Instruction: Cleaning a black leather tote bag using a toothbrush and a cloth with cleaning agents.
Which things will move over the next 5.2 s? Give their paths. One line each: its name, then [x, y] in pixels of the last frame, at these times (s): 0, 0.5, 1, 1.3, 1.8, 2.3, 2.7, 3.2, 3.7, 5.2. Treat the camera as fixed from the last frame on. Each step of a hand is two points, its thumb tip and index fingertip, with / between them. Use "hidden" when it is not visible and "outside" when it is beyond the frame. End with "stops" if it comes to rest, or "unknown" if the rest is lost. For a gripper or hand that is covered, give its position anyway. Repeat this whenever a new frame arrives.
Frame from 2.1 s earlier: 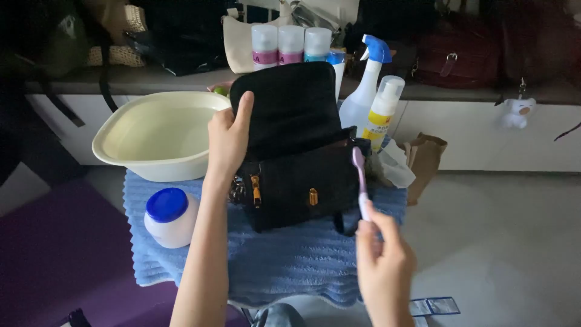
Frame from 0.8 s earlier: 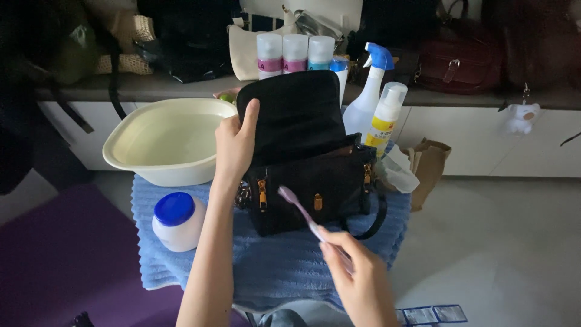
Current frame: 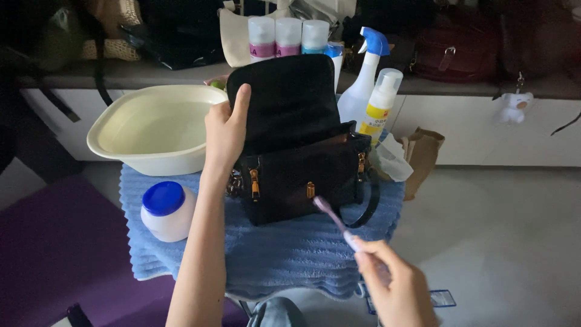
purple and white toothbrush: [349, 237] [370, 235] [364, 212] [353, 213] [368, 177] [380, 164] [329, 164] [314, 178] [306, 212] [340, 188]
right hand: [359, 261]/[356, 249] [381, 262]/[378, 251] [373, 238]/[371, 221] [365, 237]/[364, 224] [382, 183]/[378, 174] [394, 171]/[396, 163] [342, 165]/[341, 160] [324, 180]/[328, 179] [316, 209]/[319, 211] [354, 186]/[355, 186]

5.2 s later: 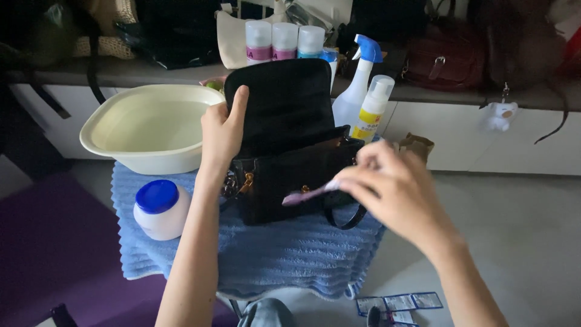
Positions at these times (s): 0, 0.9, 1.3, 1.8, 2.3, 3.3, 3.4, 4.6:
purple and white toothbrush: [330, 186] [348, 192] [345, 191] [369, 179] [375, 163] [351, 171] [342, 181] [338, 187]
right hand: [344, 185]/[345, 185] [358, 194]/[355, 188] [355, 193]/[355, 186] [380, 179]/[380, 176] [395, 160]/[389, 155] [361, 171]/[361, 166] [348, 180]/[347, 173] [345, 211]/[344, 200]

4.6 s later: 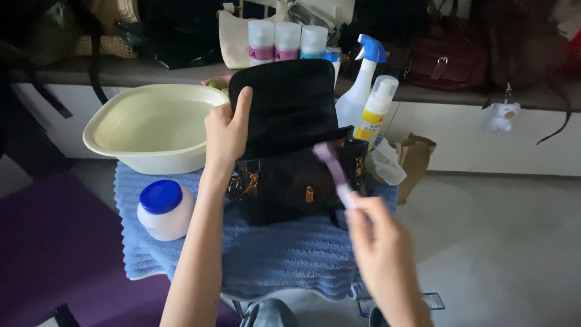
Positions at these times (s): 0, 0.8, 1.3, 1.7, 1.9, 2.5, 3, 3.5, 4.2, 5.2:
purple and white toothbrush: [344, 192] [369, 187] [322, 198] [340, 194] [282, 205] [352, 165] [321, 102] [300, 121] [307, 119] [300, 104]
left hand: [247, 92]/[237, 129] [247, 94]/[239, 131] [246, 95]/[238, 133] [247, 96]/[239, 133] [246, 96]/[238, 133] [238, 92]/[234, 131] [230, 86]/[252, 125] [233, 76]/[260, 114] [231, 91]/[256, 107] [238, 72]/[247, 92]
right hand: [352, 216]/[351, 205] [372, 214]/[373, 200] [329, 223]/[328, 215] [339, 225]/[334, 210] [288, 239]/[280, 225] [358, 191]/[368, 158] [336, 110]/[329, 106] [312, 121]/[314, 123] [322, 118]/[315, 116] [313, 113]/[303, 105]

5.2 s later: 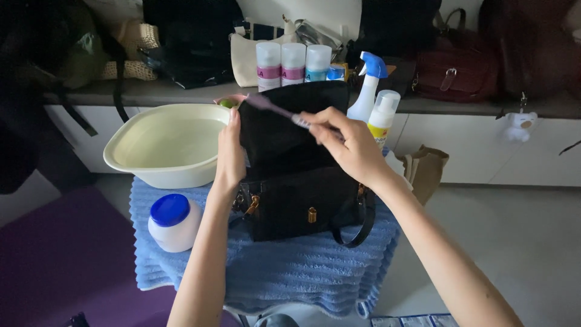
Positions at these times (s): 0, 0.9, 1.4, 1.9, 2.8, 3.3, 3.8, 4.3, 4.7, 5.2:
purple and white toothbrush: [298, 120] [295, 124] [298, 121] [294, 135] [314, 112] [419, 155] [344, 233] [291, 240] [302, 245] [311, 237]
black leather handbag: [301, 179] [302, 178] [301, 178] [302, 179] [301, 180] [307, 191] stops
left hand: [239, 92]/[251, 109] [232, 107]/[250, 116] [233, 104]/[243, 109] [244, 130]/[234, 103] [231, 109]/[243, 106] [280, 206]/[277, 163] [276, 223]/[262, 218] [266, 223]/[279, 228] [267, 226]/[281, 240] [267, 229]/[279, 241]
right hand: [310, 128]/[300, 120] [310, 132]/[302, 128] [309, 129]/[302, 127] [311, 140]/[304, 138] [325, 126]/[318, 119] [421, 171]/[412, 170] [345, 262]/[349, 233] [307, 273]/[298, 236] [311, 268]/[307, 230] [321, 268]/[314, 225]

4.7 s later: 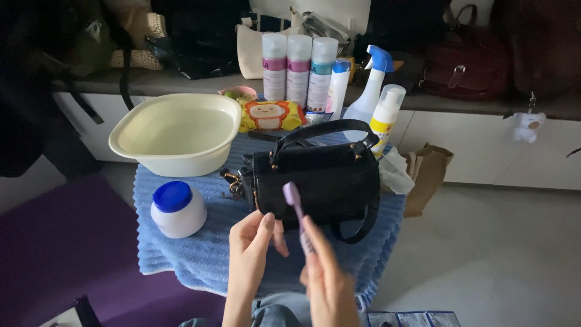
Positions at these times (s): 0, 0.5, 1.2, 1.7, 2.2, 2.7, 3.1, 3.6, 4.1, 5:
purple and white toothbrush: [304, 236] [313, 228] [305, 237] [319, 234] [332, 231] [332, 226] [322, 226] [283, 226] [286, 234] [286, 244]
right hand: [312, 259]/[309, 221] [322, 259]/[316, 217] [309, 261]/[308, 224] [325, 261]/[324, 221] [336, 254]/[337, 219] [335, 251]/[337, 213] [326, 251]/[329, 213] [298, 260]/[287, 215] [302, 263]/[290, 227] [302, 266]/[297, 232]

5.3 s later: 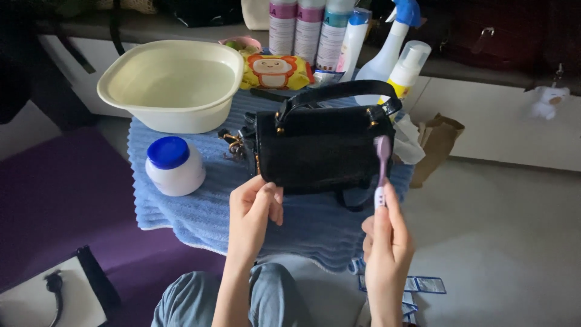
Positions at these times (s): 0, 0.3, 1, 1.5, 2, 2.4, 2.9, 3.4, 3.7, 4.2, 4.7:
purple and white toothbrush: [380, 192] [295, 201] [291, 204] [395, 191] [351, 194] [314, 196] [315, 199] [322, 203] [331, 221] [309, 225] [399, 200]
right hand: [379, 213]/[382, 185] [303, 223]/[300, 190] [298, 224]/[294, 197] [391, 212]/[398, 191] [353, 214]/[351, 196] [320, 218]/[316, 200] [320, 218]/[315, 201] [328, 227]/[325, 207] [335, 240]/[329, 226] [315, 246]/[316, 234] [398, 222]/[400, 205]

